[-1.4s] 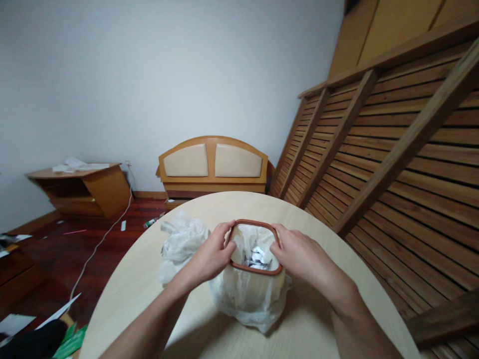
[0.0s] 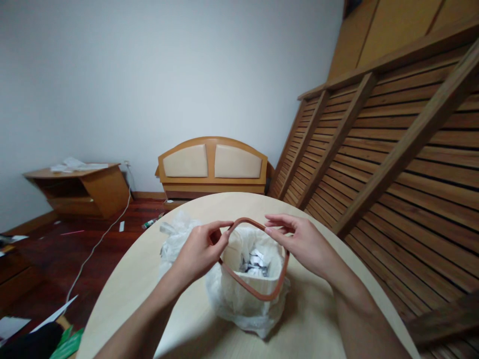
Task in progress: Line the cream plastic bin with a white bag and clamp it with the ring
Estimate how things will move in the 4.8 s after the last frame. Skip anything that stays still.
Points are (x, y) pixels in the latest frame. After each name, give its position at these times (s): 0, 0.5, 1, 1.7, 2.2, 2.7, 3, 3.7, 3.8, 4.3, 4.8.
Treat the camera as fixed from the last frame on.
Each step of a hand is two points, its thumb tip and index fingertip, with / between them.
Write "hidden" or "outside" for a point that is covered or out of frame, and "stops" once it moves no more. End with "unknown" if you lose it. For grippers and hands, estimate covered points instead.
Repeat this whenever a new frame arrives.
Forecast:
brown plastic ring: (254, 258) (238, 231) (256, 249) (253, 252) (247, 252) (235, 219) (212, 201) (193, 195) stops
cream plastic bin: (251, 280) (251, 280) (251, 280) (250, 283) (247, 283) (238, 243) (216, 218) (196, 210) stops
white bin liner bag: (249, 285) (249, 285) (249, 285) (247, 291) (246, 294) (238, 250) (217, 224) (198, 213) stops
crumpled white plastic bag: (176, 242) (176, 242) (176, 242) (176, 242) (176, 242) (182, 259) (186, 259) (172, 253) (166, 254) stops
left hand: (233, 231)/(236, 226) (218, 223)/(218, 220) (231, 239)/(236, 235) (228, 248)/(242, 226) (232, 239)/(242, 225) (189, 255)/(184, 255) (188, 253)/(181, 254) (176, 237)/(167, 225) (188, 238)/(182, 223) (248, 253)/(250, 244) (243, 246)/(244, 238)
right hand: (266, 226)/(261, 220) (272, 241)/(268, 247) (271, 232)/(267, 239) (252, 245)/(253, 222) (241, 286)/(247, 231) (226, 236)/(239, 208) (202, 211)/(217, 191) (234, 230)/(236, 218) (255, 237)/(257, 227) (266, 248)/(268, 236) (258, 250)/(258, 237)

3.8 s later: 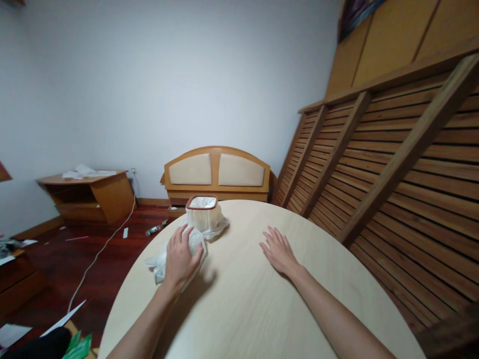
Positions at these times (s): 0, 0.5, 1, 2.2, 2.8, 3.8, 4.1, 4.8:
brown plastic ring: (202, 202) (202, 202) (202, 202) (202, 204) (218, 206) (253, 222) (259, 229) (266, 239)
cream plastic bin: (204, 217) (204, 217) (204, 217) (204, 216) (220, 219) (255, 247) (262, 255) (266, 265)
white bin liner bag: (206, 220) (206, 220) (206, 220) (215, 221) (222, 220) (258, 253) (263, 260) (267, 272)
left hand: (199, 243)/(194, 230) (256, 260)/(257, 252) (250, 254)/(251, 245) (218, 221)/(217, 207) (226, 219)/(229, 218) (259, 239)/(264, 237) (263, 247)/(267, 247) (267, 263)/(258, 221)
right hand: (262, 244)/(263, 235) (273, 256)/(274, 244) (265, 257)/(264, 244) (265, 258)/(264, 245) (265, 257)/(264, 245) (271, 237)/(265, 229) (275, 226)/(270, 226) (275, 231)/(269, 226)

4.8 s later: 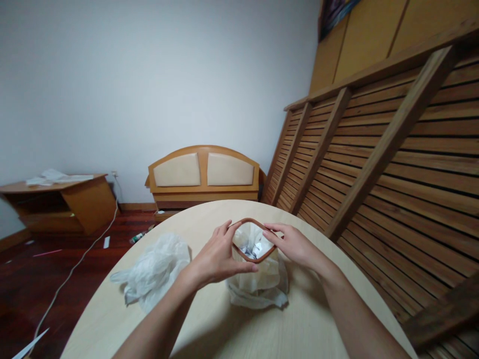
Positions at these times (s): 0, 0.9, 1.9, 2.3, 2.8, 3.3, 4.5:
brown plastic ring: (253, 240) (253, 240) (249, 236) (248, 236) (248, 237) (247, 243) (246, 260)
cream plastic bin: (254, 268) (254, 271) (251, 266) (250, 265) (250, 266) (249, 271) (248, 289)
white bin liner bag: (255, 276) (255, 277) (252, 272) (251, 272) (251, 273) (250, 277) (248, 294)
left hand: (253, 268)/(244, 222) (256, 271)/(246, 224) (254, 263)/(242, 227) (253, 264)/(243, 227) (252, 260)/(243, 226) (235, 226)/(231, 223) (230, 235)/(235, 233)
right hand: (262, 231)/(256, 226) (262, 259)/(255, 242) (259, 254)/(251, 240) (258, 252)/(261, 250) (258, 251)/(264, 248) (262, 233)/(258, 233) (258, 235)/(252, 235)

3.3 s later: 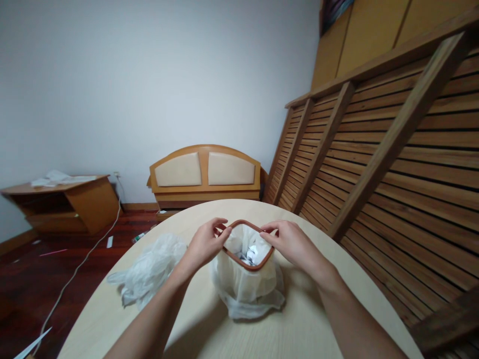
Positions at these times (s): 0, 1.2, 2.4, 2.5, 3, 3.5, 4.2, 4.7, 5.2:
brown plastic ring: (246, 244) (245, 261) (255, 265) (254, 262) (244, 250) (244, 250) (243, 245) (247, 229) (290, 220)
cream plastic bin: (247, 273) (245, 292) (253, 290) (252, 289) (242, 283) (242, 282) (241, 275) stops
white bin liner bag: (248, 279) (246, 298) (247, 297) (246, 297) (238, 290) (239, 290) (237, 283) stops
left hand: (233, 227)/(229, 224) (228, 235)/(233, 234) (232, 240)/(237, 239) (230, 238)/(235, 238) (223, 235)/(224, 236) (223, 235)/(226, 236) (223, 230)/(225, 228) (230, 221)/(228, 216) (256, 257)/(241, 228)
right hand: (261, 234)/(257, 233) (256, 236)/(251, 236) (262, 232)/(258, 234) (259, 231)/(257, 230) (244, 282)/(241, 264) (243, 277)/(241, 279) (248, 268)/(247, 271) (254, 249)/(252, 251) (283, 232)/(282, 232)

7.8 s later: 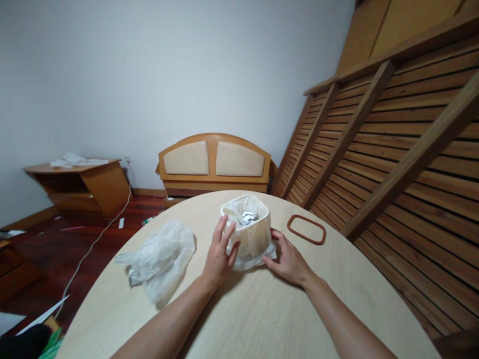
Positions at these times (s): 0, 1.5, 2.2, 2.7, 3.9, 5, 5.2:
white bin liner bag: (247, 234) (245, 230) (247, 228) (247, 229) (249, 223) (250, 240) (253, 240)
left hand: (234, 240)/(235, 223) (246, 257)/(251, 257) (224, 241)/(227, 238) (222, 240)/(223, 240) (243, 231)/(247, 209) (240, 243)/(249, 236) (242, 245)/(249, 234)
right hand: (264, 257)/(267, 233) (261, 259)/(259, 249) (267, 245)/(262, 242) (271, 241)/(266, 241) (265, 248)/(258, 244) (268, 242)/(269, 245) (272, 231)/(270, 236)

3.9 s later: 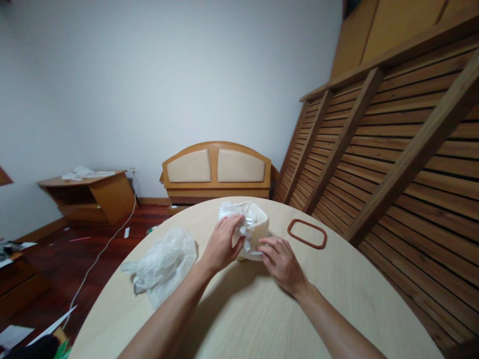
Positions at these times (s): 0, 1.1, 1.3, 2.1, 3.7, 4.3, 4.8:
white bin liner bag: (245, 228) (247, 245) (250, 245) (260, 235) (255, 226) (258, 223) (257, 232)
left hand: (241, 236)/(244, 215) (237, 247)/(246, 241) (240, 250)/(246, 239) (243, 244)/(243, 234) (196, 198)/(196, 197) (201, 203)/(200, 200) (216, 213)/(212, 204)
right hand: (263, 252)/(256, 249) (267, 247)/(269, 250) (271, 236)/(269, 241) (301, 211)/(296, 208) (332, 205)/(337, 205) (342, 206)/(350, 207) (321, 202)/(323, 200)

